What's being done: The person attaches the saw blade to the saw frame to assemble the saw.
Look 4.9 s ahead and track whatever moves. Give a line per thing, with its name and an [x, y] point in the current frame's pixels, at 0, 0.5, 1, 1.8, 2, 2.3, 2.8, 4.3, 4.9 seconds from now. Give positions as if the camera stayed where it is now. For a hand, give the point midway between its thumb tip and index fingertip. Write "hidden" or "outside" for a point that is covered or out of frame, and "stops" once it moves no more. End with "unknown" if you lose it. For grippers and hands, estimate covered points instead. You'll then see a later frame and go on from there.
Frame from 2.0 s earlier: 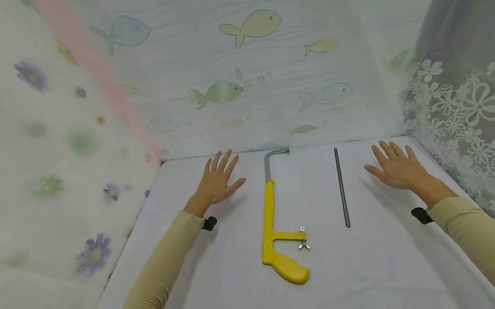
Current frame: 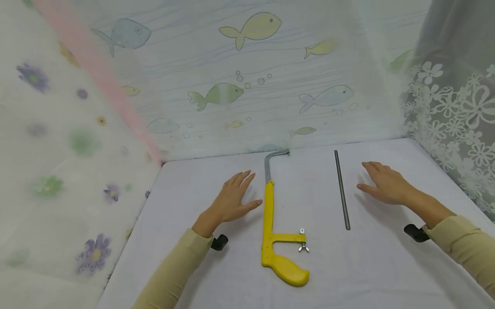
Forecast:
left hand: [256, 187] [261, 192] [266, 200] [275, 214] [278, 219] [281, 225] [285, 232] [292, 241] [291, 240]
right hand: [358, 174] [352, 179] [350, 182] [345, 187] [344, 189] [344, 191] [342, 193] [340, 192] [338, 193]

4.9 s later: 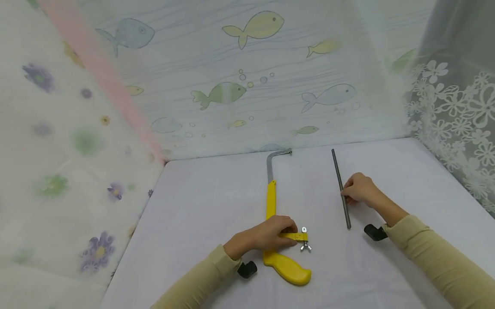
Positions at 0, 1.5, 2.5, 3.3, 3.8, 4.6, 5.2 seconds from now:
dark metal saw blade: [341, 189] [315, 189] [308, 189] [305, 186] [304, 186] [303, 188] [298, 189]
right hand: [340, 193] [314, 192] [307, 192] [304, 191] [304, 191] [301, 194] [299, 197]

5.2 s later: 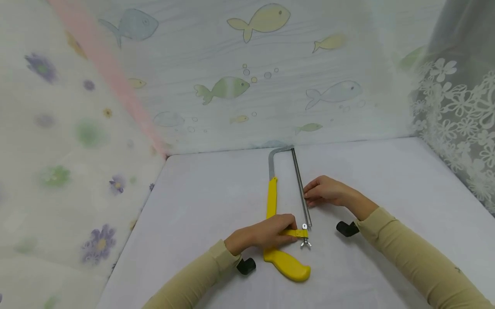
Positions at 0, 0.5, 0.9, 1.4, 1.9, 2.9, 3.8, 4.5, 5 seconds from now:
right hand: [302, 195] [299, 196] [298, 196] [300, 196] [301, 198] [310, 238] [309, 252] stops

